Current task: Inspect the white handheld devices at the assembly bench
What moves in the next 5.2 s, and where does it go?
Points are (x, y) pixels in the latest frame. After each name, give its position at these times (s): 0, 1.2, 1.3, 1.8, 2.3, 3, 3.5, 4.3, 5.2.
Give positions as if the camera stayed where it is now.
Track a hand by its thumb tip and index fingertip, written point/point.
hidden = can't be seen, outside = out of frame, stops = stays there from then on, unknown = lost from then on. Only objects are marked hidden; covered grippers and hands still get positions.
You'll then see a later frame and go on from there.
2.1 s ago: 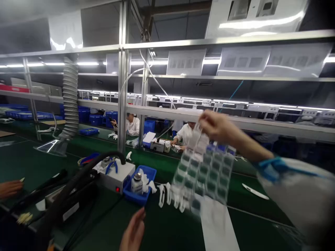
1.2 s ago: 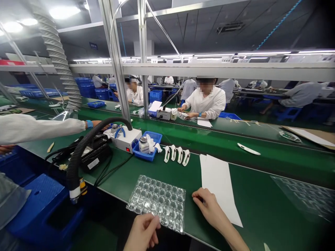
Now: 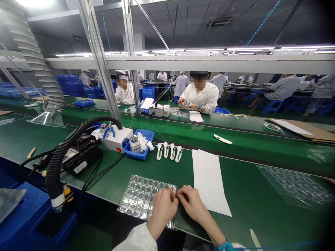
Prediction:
clear plastic sheet of display lenses: (148, 200) (147, 201) (147, 201) (147, 201) (146, 200) (148, 199) (150, 193) (151, 203) (150, 202)
white thermometer front cover: (223, 139) (223, 139) (223, 139) (223, 139) (223, 139) (223, 139) (186, 132) (203, 158) (203, 158)
left hand: (171, 197)/(173, 201) (170, 197)/(173, 201) (170, 198)/(173, 201) (169, 198)/(173, 201) (169, 198)/(173, 202) (162, 202)/(165, 205) (162, 199)/(164, 205) (162, 190)/(172, 182) (158, 194)/(165, 198)
right hand: (179, 193)/(178, 198) (177, 191)/(177, 199) (177, 191)/(178, 199) (176, 190)/(177, 199) (177, 190)/(178, 198) (188, 153)/(189, 158) (189, 137)/(190, 136) (177, 192)/(166, 194) (176, 192)/(167, 194)

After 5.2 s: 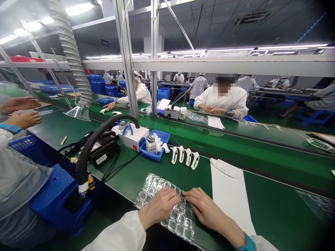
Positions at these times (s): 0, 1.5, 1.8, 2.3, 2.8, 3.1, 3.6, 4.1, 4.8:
left hand: (174, 199)/(181, 206) (159, 210)/(167, 198) (170, 205)/(175, 194) (169, 205)/(172, 209) (168, 206)/(171, 208) (169, 206)/(171, 208) (168, 204)/(171, 208) (169, 206)/(171, 207) (172, 205)/(174, 189)
right hand: (193, 202)/(183, 202) (195, 205)/(192, 203) (198, 207)/(194, 210) (186, 201)/(186, 198) (193, 211)/(192, 206) (196, 191)/(198, 197) (169, 184)/(171, 188) (161, 172)/(165, 176) (186, 208)/(184, 200)

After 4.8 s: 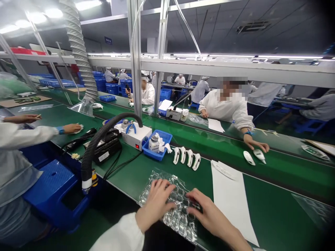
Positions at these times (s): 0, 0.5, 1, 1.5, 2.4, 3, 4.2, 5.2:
clear plastic sheet of display lenses: (170, 205) (170, 204) (172, 204) (177, 203) (172, 200) stops
white thermometer front cover: (225, 172) (225, 172) (225, 172) (225, 172) (225, 172) (225, 172) (179, 196) (187, 188)
white thermometer body with circuit board: (196, 162) (196, 162) (196, 162) (196, 162) (199, 161) (198, 183) (169, 196) (180, 187)
left hand: (174, 204)/(177, 188) (153, 178)/(156, 183) (161, 197)/(167, 184) (165, 195)/(173, 186) (169, 191)/(170, 187) (203, 172)/(202, 178) (183, 201)/(179, 198) (193, 192)/(189, 189)
right hand: (189, 207)/(187, 199) (196, 198)/(191, 200) (196, 208)/(179, 192) (212, 214)/(197, 202) (197, 157)/(199, 156) (212, 173)/(207, 169) (200, 190)/(201, 195) (201, 191)/(198, 194)

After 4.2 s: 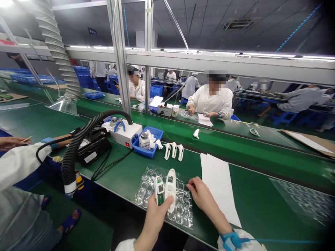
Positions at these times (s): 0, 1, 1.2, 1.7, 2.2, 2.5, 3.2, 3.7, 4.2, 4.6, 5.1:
white thermometer front cover: (170, 190) (179, 182) (178, 181) (179, 181) (180, 186) (175, 194) (170, 200) (150, 208) (74, 217) (83, 209) (102, 218)
white thermometer body with circuit board: (159, 191) (170, 182) (170, 181) (170, 182) (170, 186) (164, 194) (156, 202) (127, 218) (43, 242) (61, 227) (69, 224)
left hand: (173, 194)/(169, 192) (183, 185)/(179, 183) (182, 185)/(179, 183) (183, 185)/(180, 182) (184, 191)/(179, 192) (178, 197)/(174, 199) (171, 205)/(167, 207) (145, 217)/(143, 220) (30, 232)/(55, 227) (51, 216)/(71, 216) (57, 216)/(81, 211)
right hand: (190, 182)/(190, 187) (190, 183)/(188, 187) (191, 183)/(189, 187) (191, 182)/(191, 187) (194, 179)/(190, 180) (183, 182)/(178, 183) (173, 188)/(178, 193) (143, 203)/(148, 197) (65, 202)/(64, 220) (74, 198)/(72, 216) (94, 207)/(86, 224)

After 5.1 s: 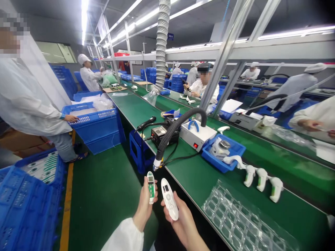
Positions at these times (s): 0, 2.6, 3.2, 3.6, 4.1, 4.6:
white thermometer front cover: (170, 199) outside outside outside outside outside
white thermometer body with circuit board: (151, 188) outside outside outside outside outside
left hand: (147, 177)/(157, 183) outside outside outside outside outside
right hand: (175, 190)/(165, 198) outside outside outside outside outside

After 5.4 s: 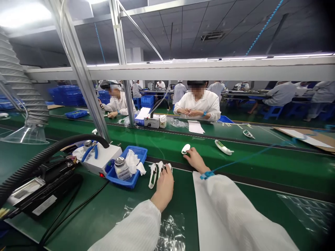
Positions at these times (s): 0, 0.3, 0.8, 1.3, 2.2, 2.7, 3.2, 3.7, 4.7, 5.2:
white thermometer front cover: (186, 149) (182, 148) outside outside outside outside hidden hidden hidden hidden
white thermometer body with circuit board: (169, 171) (175, 171) (143, 246) outside outside outside outside outside outside outside
left hand: (169, 181)/(168, 165) (168, 184)/(172, 176) (152, 249)/(152, 250) outside outside outside outside outside outside outside
right hand: (185, 155)/(186, 153) (178, 151)/(179, 149) (185, 229)/(180, 240) (171, 229)/(170, 235) (173, 225)/(176, 231) outside outside outside outside outside

